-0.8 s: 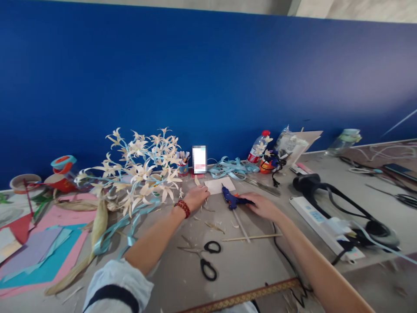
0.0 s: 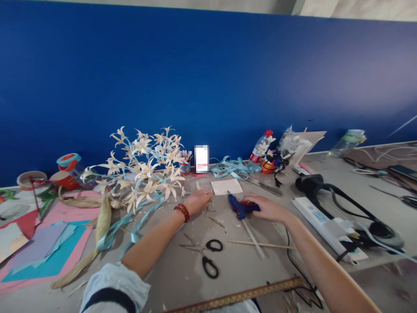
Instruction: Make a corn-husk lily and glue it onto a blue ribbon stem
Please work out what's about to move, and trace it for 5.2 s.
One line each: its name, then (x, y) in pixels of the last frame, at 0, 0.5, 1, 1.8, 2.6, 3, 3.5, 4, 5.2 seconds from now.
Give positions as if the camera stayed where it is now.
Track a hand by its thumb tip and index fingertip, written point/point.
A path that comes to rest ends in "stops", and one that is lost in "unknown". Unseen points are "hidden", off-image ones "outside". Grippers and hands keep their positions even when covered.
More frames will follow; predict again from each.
blue hot glue gun: (240, 208) (243, 195) (246, 195) (246, 199) (246, 198) (237, 205) stops
small white paper card: (227, 187) (224, 185) (229, 186) (232, 195) (235, 197) (226, 198) stops
left hand: (211, 202)/(212, 198) (220, 197)/(218, 180) (225, 189)/(225, 182) (233, 205)/(229, 188) (234, 205)/(233, 194) (224, 209)/(224, 187) (224, 205)/(224, 187) (227, 196)/(227, 199) (203, 198)/(202, 201)
right hand: (253, 212)/(242, 203) (252, 201)/(246, 190) (256, 202)/(251, 191) (256, 207)/(252, 196) (258, 206)/(253, 193) (247, 212)/(242, 201) stops

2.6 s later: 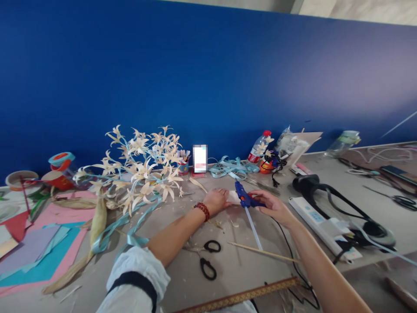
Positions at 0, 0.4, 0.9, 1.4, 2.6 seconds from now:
blue hot glue gun: (244, 198) (235, 206) stops
small white paper card: (233, 197) (224, 198) stops
left hand: (232, 206)/(231, 194) (222, 210)/(222, 187) (222, 205)/(222, 187) (226, 196)/(225, 199) (201, 198)/(200, 201)
right hand: (256, 207)/(251, 194) (245, 213)/(240, 201) stops

